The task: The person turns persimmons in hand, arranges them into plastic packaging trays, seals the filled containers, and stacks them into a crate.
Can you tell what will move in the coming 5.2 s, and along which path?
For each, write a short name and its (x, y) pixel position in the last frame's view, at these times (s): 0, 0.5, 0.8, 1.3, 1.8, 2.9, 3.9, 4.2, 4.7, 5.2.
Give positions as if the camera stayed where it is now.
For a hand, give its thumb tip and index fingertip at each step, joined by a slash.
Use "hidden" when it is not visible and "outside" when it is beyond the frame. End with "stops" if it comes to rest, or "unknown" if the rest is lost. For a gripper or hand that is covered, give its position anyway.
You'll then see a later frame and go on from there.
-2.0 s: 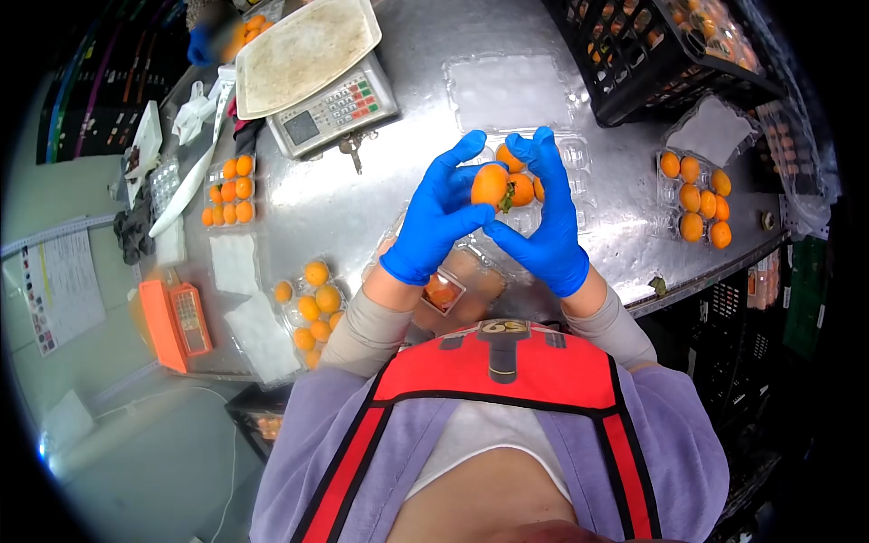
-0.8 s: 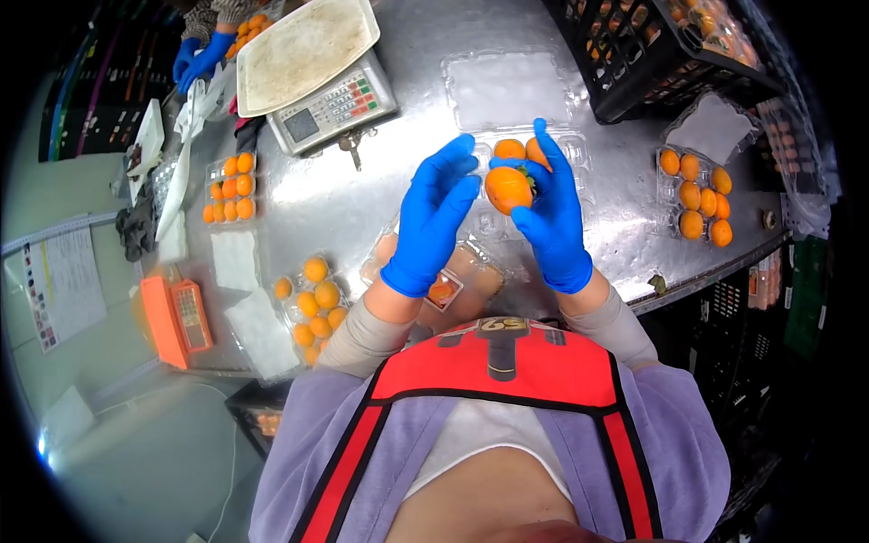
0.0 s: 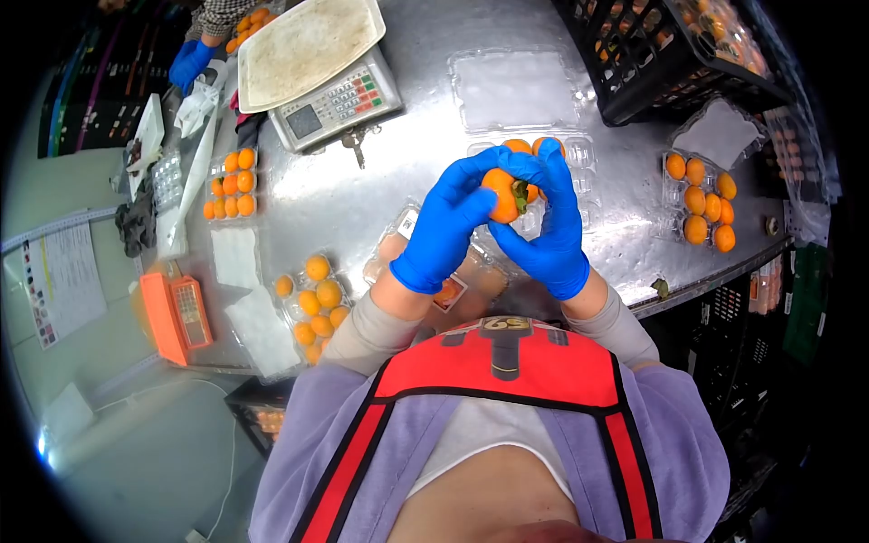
orange persimmon: (502, 195) (491, 204) (492, 191) (487, 190) (487, 195) (275, 155) (215, 169) stops
closed labelled box of persimmons: hidden hidden hidden hidden hidden hidden hidden hidden (496, 14) (567, 8)
left hand: (491, 192)/(495, 159) (474, 178)/(487, 162) (470, 179)/(495, 167) (462, 171)/(494, 176) (483, 186)/(485, 159) (288, 159)/(262, 153) (221, 175)/(201, 165) (225, 177)/(205, 167) (283, 185)/(258, 164) (372, 291)/(341, 265)
right hand: (497, 221)/(538, 147) (489, 223)/(501, 176) (491, 215)/(520, 142) (495, 213)/(517, 141) (501, 209)/(501, 168) (536, 166)/(514, 152) (504, 156)/(490, 151) (538, 147)/(521, 138) (557, 83)/(531, 76) (652, 48)/(618, 28)

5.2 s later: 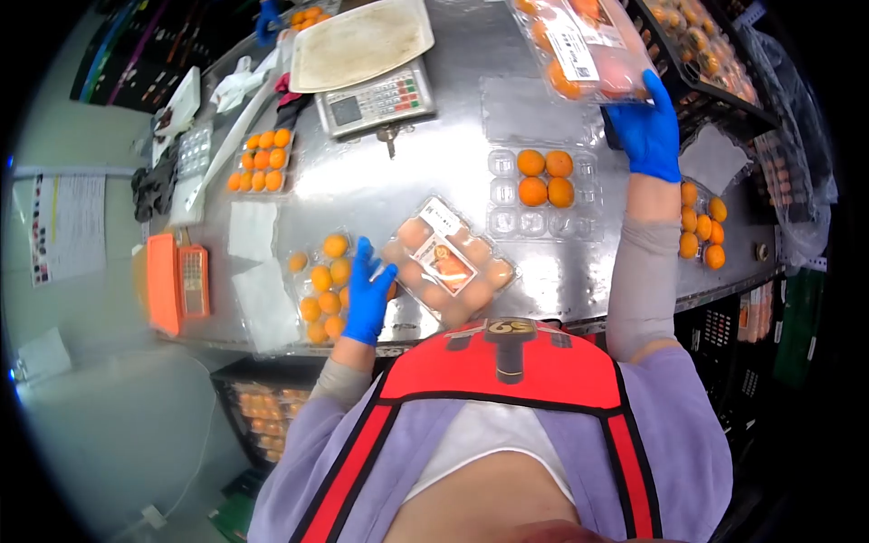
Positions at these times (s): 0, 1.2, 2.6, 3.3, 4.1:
closed labelled box of persimmons: (444, 261) (444, 261) (450, 273) (727, 292) (745, 378)
closed labelled box of persimmons: (584, 41) (452, 276) (441, 286) (737, 314) (755, 402)
left hand: (388, 268)/(361, 241) (423, 299)/(433, 285) (423, 316)/(435, 298) (730, 332)/(716, 275) (762, 323)/(766, 308)
right hand: (648, 74)/(623, 60) (512, 197)/(485, 202) (503, 314)/(507, 249) (745, 349)/(745, 309) (738, 425)/(736, 410)

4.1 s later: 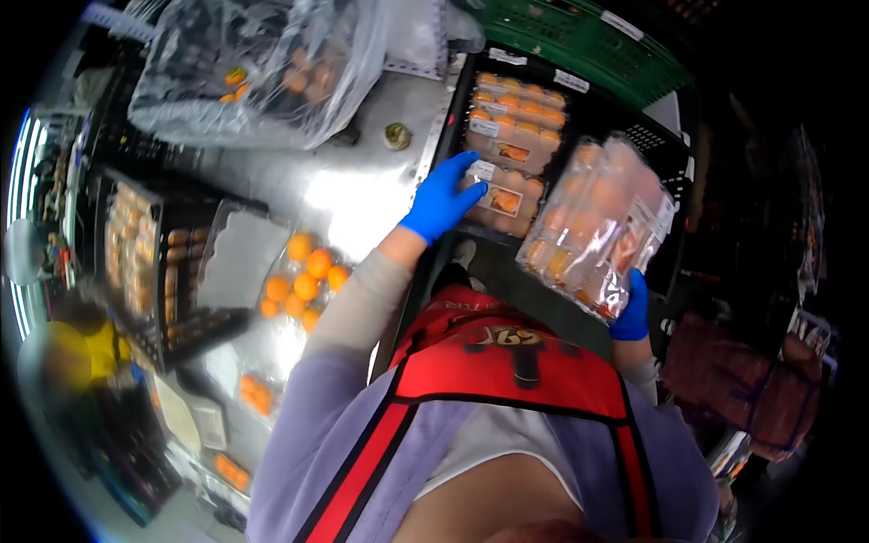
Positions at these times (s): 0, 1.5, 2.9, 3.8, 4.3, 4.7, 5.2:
closed labelled box of persimmons: (577, 217) (581, 155) (509, 164) (497, 170) stops
closed labelled box of persimmons: (615, 235) (577, 188) (504, 189) (496, 196) (487, 193) stops
closed labelled box of persimmons: (502, 198) (508, 144) stops
left hand: (481, 188)/(473, 157) (505, 144)/(512, 140) (516, 166)/(516, 142) (496, 222)/(490, 189) (487, 223)/(490, 195) (440, 289)/(433, 254) (382, 370)/(366, 345)
right hand: (635, 270)/(613, 255) (608, 221)/(632, 167) (531, 180)/(552, 144) (566, 107)/(553, 113) (624, 101)/(584, 70) (604, 419)/(528, 442) outside

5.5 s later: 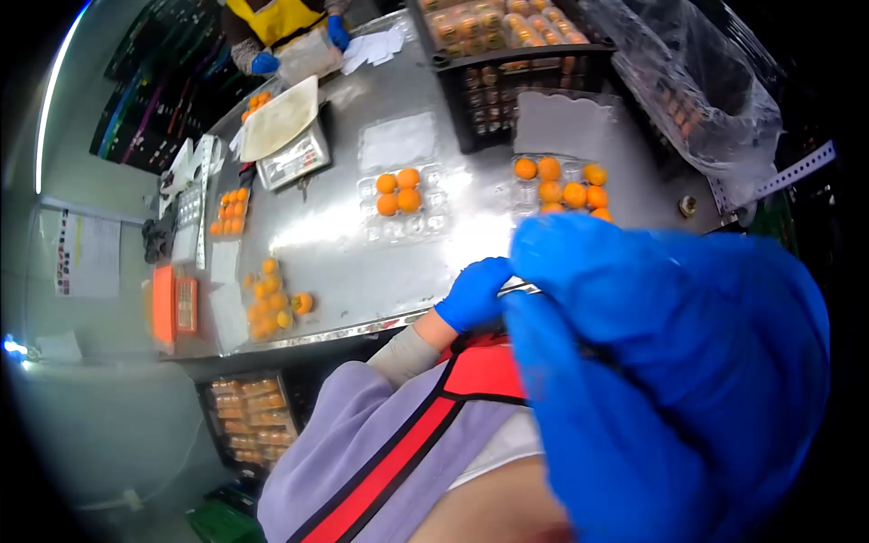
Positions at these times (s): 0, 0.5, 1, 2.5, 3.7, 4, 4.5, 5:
orange persimmon: (301, 303) (301, 303) (307, 292) (344, 205) (407, 214) (516, 184) (529, 186) (525, 188)
left hand: (520, 295)/(525, 269) (347, 320)/(336, 298) (313, 305)/(302, 278) (323, 218)/(348, 199) (394, 201)/(400, 197) (428, 204)/(441, 199) (398, 239)/(402, 228) (319, 290)/(298, 280)
right hand: (668, 412)/(635, 409) (245, 307)/(217, 296) (376, 300)/(377, 290) (345, 225)/(335, 187) (410, 229)/(407, 193) (510, 198)/(530, 173) (531, 197)/(540, 174) (528, 190)/(533, 167)

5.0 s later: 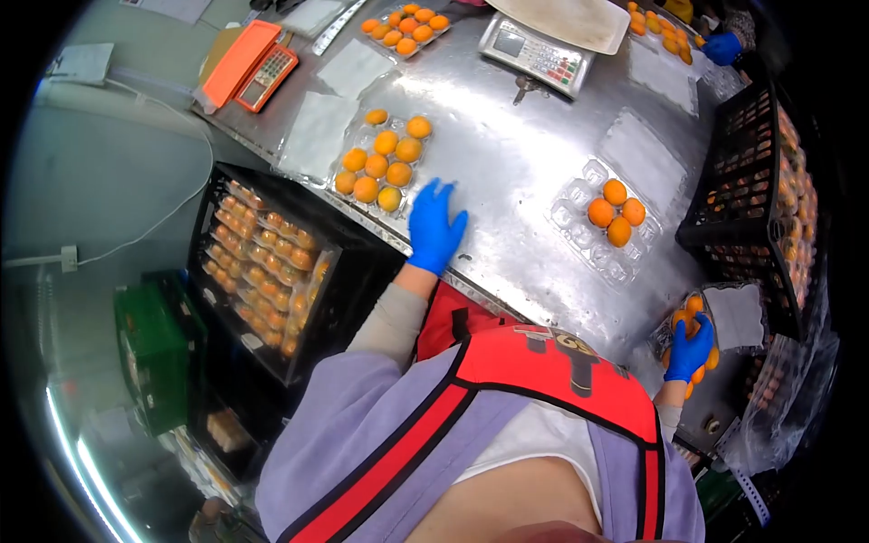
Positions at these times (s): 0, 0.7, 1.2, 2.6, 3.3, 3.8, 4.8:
orange persimmon: (619, 231) (619, 231) (619, 231) (619, 231) (624, 230) (642, 224) (610, 227)
open clear tray of yellowish persimmons: (382, 160) (381, 160) (426, 183) (445, 136) stops
left hand: (464, 215)/(452, 185) (431, 198)/(422, 181) (452, 228)/(453, 224) (457, 176)/(447, 156) (464, 226)/(454, 185) (431, 184)/(412, 153) (594, 222)/(608, 200)
right hand: (681, 323)/(699, 315) (638, 286)/(645, 271) (621, 279)/(625, 264) (645, 256)/(650, 244) (617, 241)/(638, 217) (640, 242)/(649, 210) (598, 249)/(627, 199)

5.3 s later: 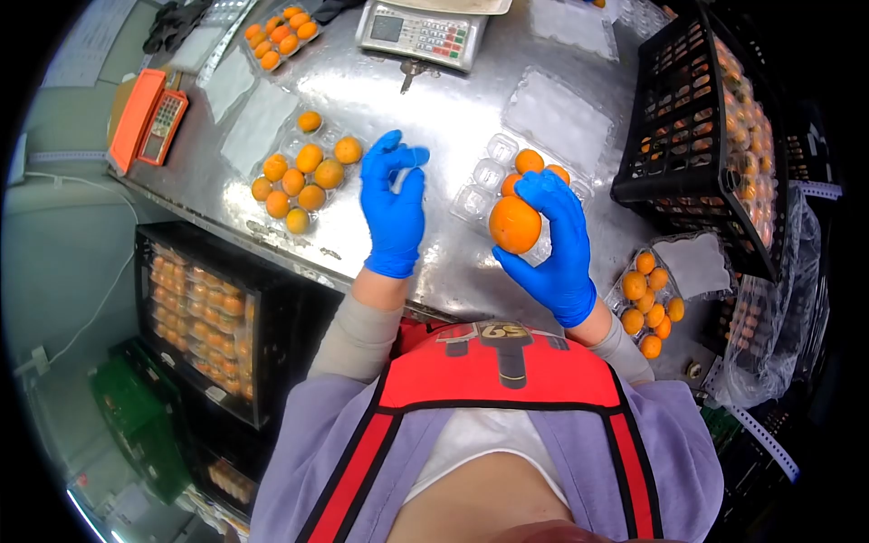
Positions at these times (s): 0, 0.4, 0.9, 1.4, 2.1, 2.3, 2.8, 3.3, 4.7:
orange persimmon: (515, 224) (513, 220) (501, 222) (496, 223) (497, 220) (484, 218) (481, 211) (496, 213) (670, 295)
left hand: (419, 177)/(416, 153) (471, 220)/(463, 169) (504, 226)/(492, 195) (497, 220)/(492, 199) (500, 247)/(490, 189) (459, 223)/(488, 189) (445, 203)/(491, 187) (469, 202)/(500, 194) (543, 278)/(547, 255)
right hand: (509, 240)/(527, 191) (506, 243)/(525, 190) (494, 242)/(510, 194) (493, 241)/(508, 196) (491, 239)/(504, 191) (482, 249)/(509, 174) (489, 247)/(508, 181) (508, 189)/(492, 182) (662, 297)/(677, 298)

